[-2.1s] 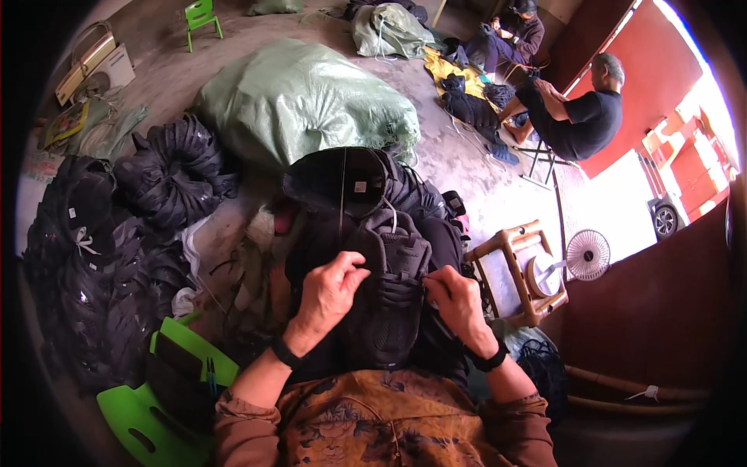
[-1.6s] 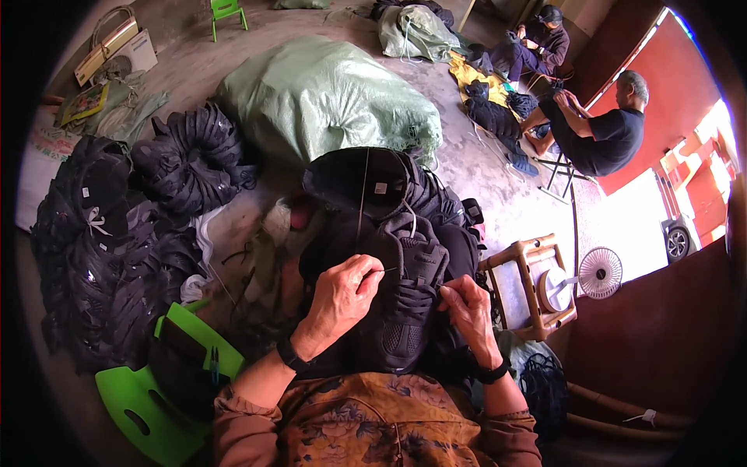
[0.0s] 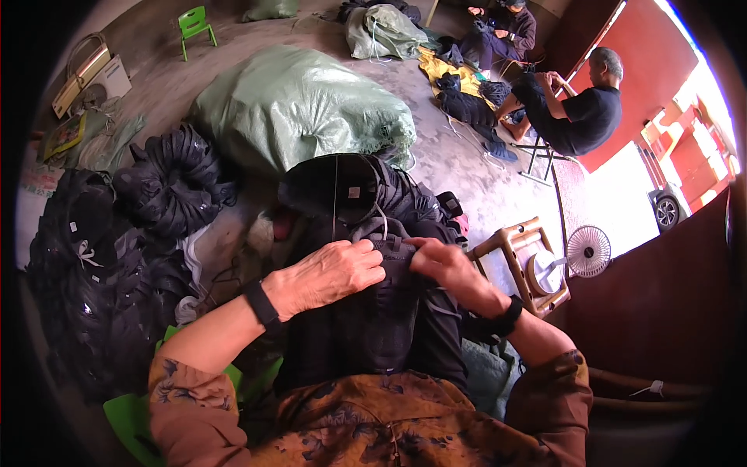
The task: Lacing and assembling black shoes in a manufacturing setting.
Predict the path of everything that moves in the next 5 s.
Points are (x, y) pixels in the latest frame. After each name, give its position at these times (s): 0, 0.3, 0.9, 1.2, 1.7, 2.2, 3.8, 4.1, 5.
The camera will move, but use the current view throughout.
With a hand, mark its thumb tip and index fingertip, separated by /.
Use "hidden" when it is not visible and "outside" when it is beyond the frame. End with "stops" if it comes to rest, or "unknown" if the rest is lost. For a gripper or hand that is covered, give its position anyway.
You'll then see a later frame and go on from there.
flat black shoelace: (394, 286) (409, 291) (418, 290) (421, 288) (443, 265) (404, 291) (451, 252) (434, 276) (457, 263)
left hand: (365, 278)/(368, 276) (375, 282)/(374, 274) (413, 301)/(412, 278) (398, 297)/(398, 297) (419, 299)/(435, 269) (361, 283)/(378, 259) (436, 244)/(439, 219) (376, 280)/(390, 273) (407, 294)/(421, 273)
right hand: (414, 266)/(415, 266) (654, 250)/(652, 252) (481, 262)/(475, 265) (445, 284)/(444, 289) (510, 230)/(500, 229) (488, 257)/(485, 247) unknown

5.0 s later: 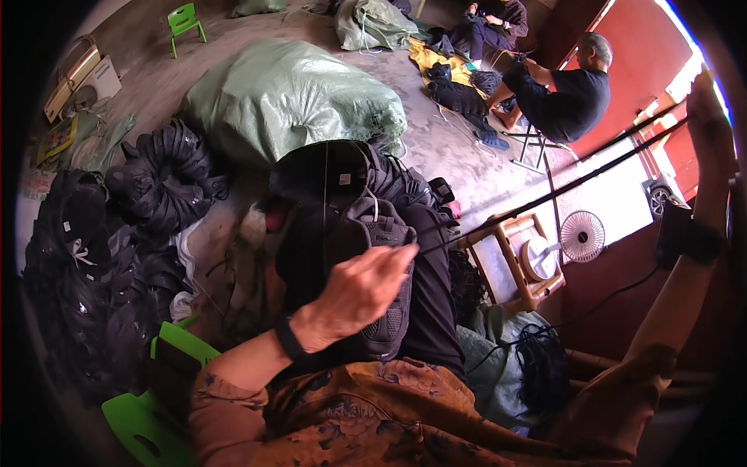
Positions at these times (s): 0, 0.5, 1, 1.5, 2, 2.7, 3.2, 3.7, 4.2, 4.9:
flat black shoelace: (444, 243) (387, 268) (384, 276) (385, 279) (382, 275) (385, 278) (385, 280) (387, 278) (386, 276) (416, 249)
left hand: (395, 277)/(407, 254) (179, 153)/(188, 140) (143, 199)/(148, 192) (340, 256)/(338, 249) (339, 265)/(337, 259) (355, 250)/(354, 250) (353, 257)/(353, 254) (359, 257)/(360, 255) (352, 263)/(363, 253) (395, 260)/(403, 252)

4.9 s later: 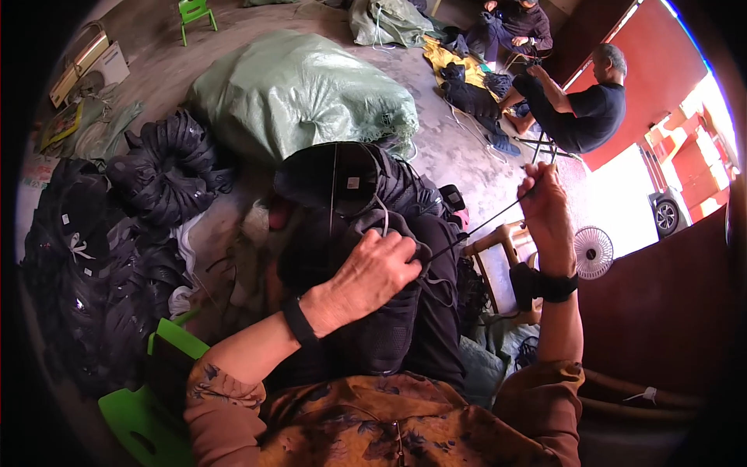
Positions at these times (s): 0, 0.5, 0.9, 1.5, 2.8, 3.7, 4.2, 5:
flat black shoelace: (428, 263) (440, 263) (399, 293) (381, 290) (408, 270) (486, 294) (411, 319) (392, 273)
left hand: (406, 275)/(415, 267) (423, 286)/(413, 273) (376, 274)/(387, 252) (361, 274)/(361, 259) (365, 269)/(367, 267) (464, 309)/(474, 292) (471, 432)/(484, 420) (185, 189)/(196, 186)
right hand: (554, 166)/(538, 166) (688, 127)/(681, 117) (475, 228)/(468, 210) (392, 274)/(386, 271) (593, 163)/(585, 158) (705, 183)/(695, 156) (368, 276)/(385, 258) (551, 239)/(547, 240)

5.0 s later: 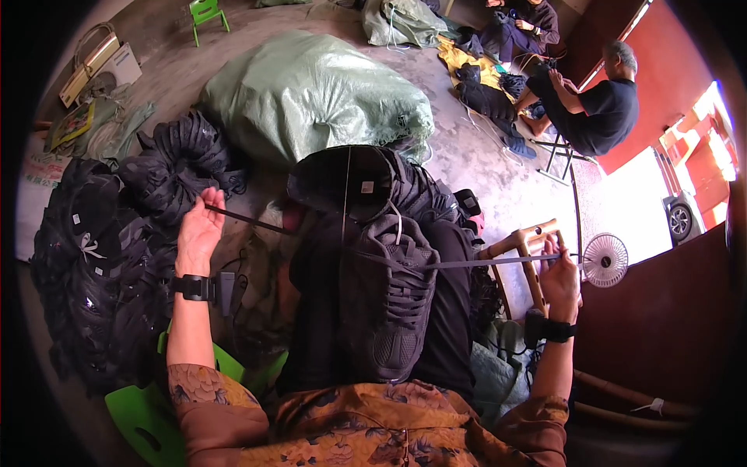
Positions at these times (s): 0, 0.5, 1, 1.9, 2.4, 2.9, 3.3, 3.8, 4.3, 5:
flat black shoelace: (406, 280) (419, 280) (412, 292) (402, 286) (389, 291) (387, 308) (409, 301) (441, 282) (424, 286) (409, 287)
left hand: (197, 192)/(208, 189) (158, 87)/(209, 61) (394, 247)/(401, 240) (387, 287)/(390, 282) (301, 310)/(290, 303) (258, 393)/(259, 399) (313, 318)/(314, 311) (408, 287)/(410, 266) (406, 275)/(409, 268) (405, 280)/(407, 272)
right hand: (567, 246)/(563, 247) (632, 161)/(612, 143) (688, 329)/(694, 307) (406, 302)/(406, 287) (410, 310)/(409, 307) (404, 306)/(401, 301) (412, 383)/(426, 371) (677, 304)/(675, 302) (617, 294)/(613, 280) (414, 290)/(410, 299)

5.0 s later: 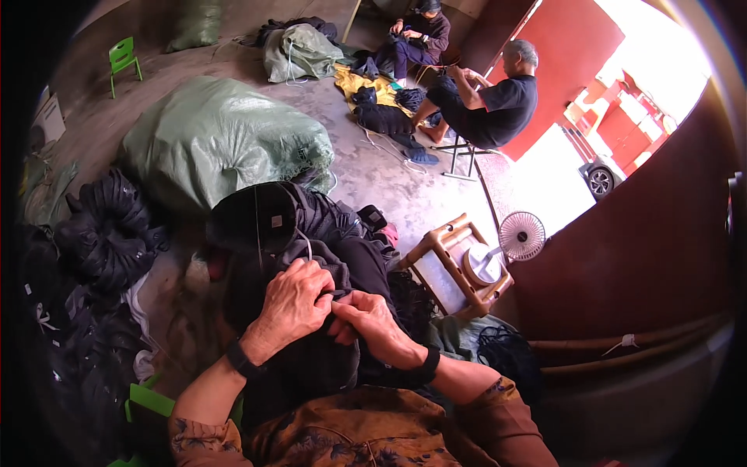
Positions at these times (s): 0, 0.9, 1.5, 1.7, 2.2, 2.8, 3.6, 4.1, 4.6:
flat black shoelace: (333, 304) (325, 295) (327, 307) (324, 307) (321, 309) (323, 309) (329, 287) (342, 285) (365, 307)
left hand: (325, 296)/(324, 288) (180, 217)/(198, 219) (238, 254)/(242, 249) (292, 282)/(291, 275) (298, 298)/(296, 297) (301, 304)/(300, 303) (298, 312)/(303, 276) (285, 294)/(299, 276) (359, 296)/(357, 286)
right hand: (335, 303)/(335, 313) (428, 270)/(422, 263) (384, 259)/(380, 252) (334, 276)/(334, 271) (324, 291)/(320, 283) (320, 298)/(315, 291) (390, 232)/(384, 226) (544, 141)/(544, 132) (604, 207)/(592, 179)

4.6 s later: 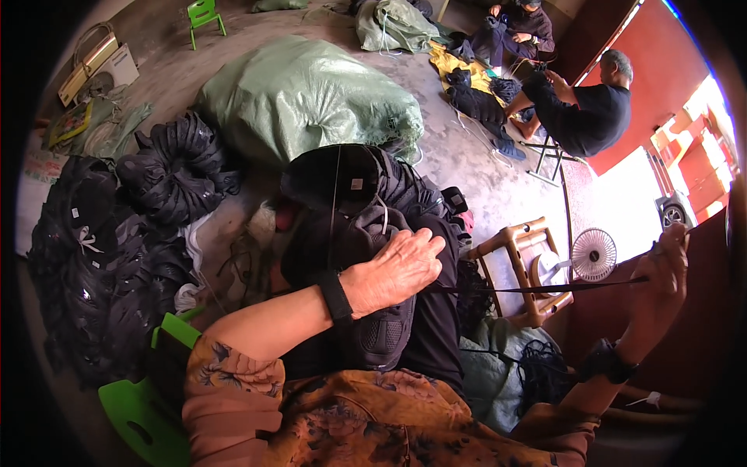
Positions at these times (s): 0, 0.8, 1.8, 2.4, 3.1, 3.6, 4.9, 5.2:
flat black shoelace: (426, 290) (390, 276) (393, 282) (394, 281) (391, 283) (398, 289) (446, 246) (453, 250)
left hand: (422, 277)/(423, 267) (158, 186)/(165, 181) (359, 268)/(354, 263) (358, 255)/(354, 256) (357, 265)/(359, 252) (393, 272)/(402, 259) (419, 279)/(438, 260) (415, 277)/(440, 257)
right hand: (678, 246)/(674, 212) (482, 235)/(475, 230) (423, 264)/(430, 264) (423, 260)/(425, 271) (420, 269)/(422, 254) (421, 238)/(409, 235) (547, 161)/(534, 155) (647, 166)/(641, 148)

